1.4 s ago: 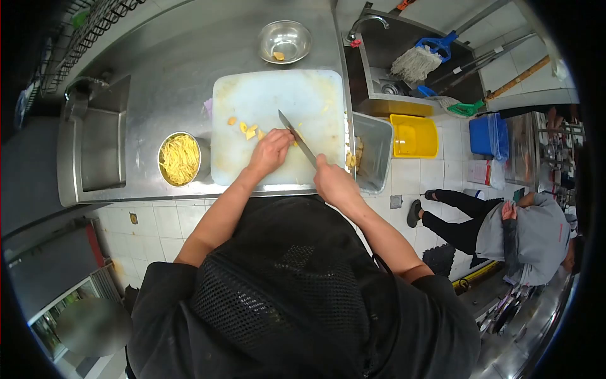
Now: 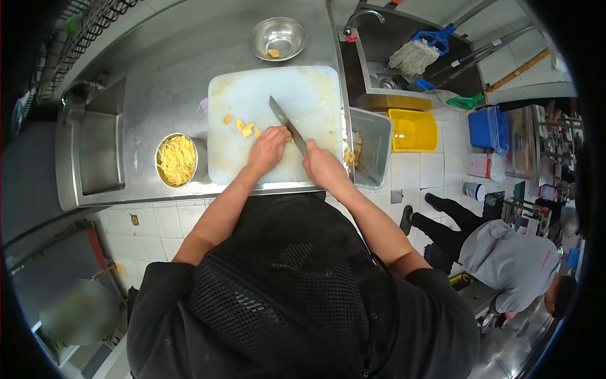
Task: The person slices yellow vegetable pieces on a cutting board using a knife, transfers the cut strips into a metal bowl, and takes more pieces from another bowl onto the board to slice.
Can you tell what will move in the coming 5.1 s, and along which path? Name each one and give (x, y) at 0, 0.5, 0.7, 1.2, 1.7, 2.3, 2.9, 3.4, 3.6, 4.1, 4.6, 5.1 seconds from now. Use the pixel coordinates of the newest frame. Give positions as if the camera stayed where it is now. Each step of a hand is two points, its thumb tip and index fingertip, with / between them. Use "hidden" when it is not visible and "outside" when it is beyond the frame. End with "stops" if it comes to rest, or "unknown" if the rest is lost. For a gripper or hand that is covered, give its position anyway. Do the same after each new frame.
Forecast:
kitchen knife: (294, 133) (308, 151) (295, 137) (296, 132) (307, 143) (319, 158) (314, 145) (313, 142) (308, 141) (302, 136) (298, 133) (295, 128)
left hand: (284, 136)/(289, 132) (283, 137)/(289, 132) (282, 137)/(289, 133) (283, 137)/(288, 133) (287, 145)/(287, 135) (281, 131)/(282, 119) (299, 143)/(294, 123) (293, 138)/(294, 130) stops
right hand: (309, 155)/(313, 150) (324, 176)/(330, 171) (310, 159)/(315, 155) (308, 156)/(313, 150) (326, 172)/(333, 164) (338, 190)/(344, 181) (330, 171)/(335, 167) (330, 172)/(335, 165) (328, 171)/(332, 164) (325, 160)/(325, 158) (321, 158)/(320, 154) (315, 148)/(316, 145)

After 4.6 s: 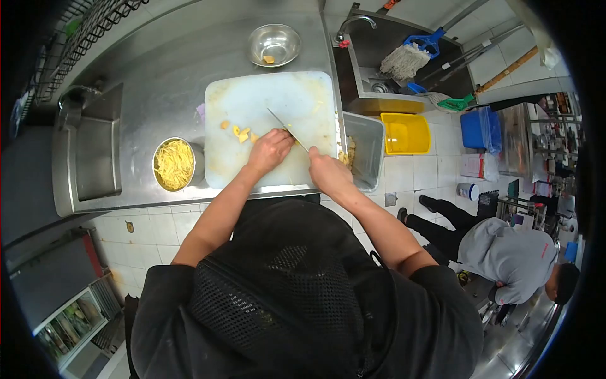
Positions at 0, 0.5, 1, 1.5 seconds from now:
kitchen knife: (294, 136) (291, 132) (285, 122) (288, 130)
right hand: (316, 160)/(315, 157) (311, 152)/(311, 148) (305, 141)/(305, 136) (311, 156)/(309, 148)

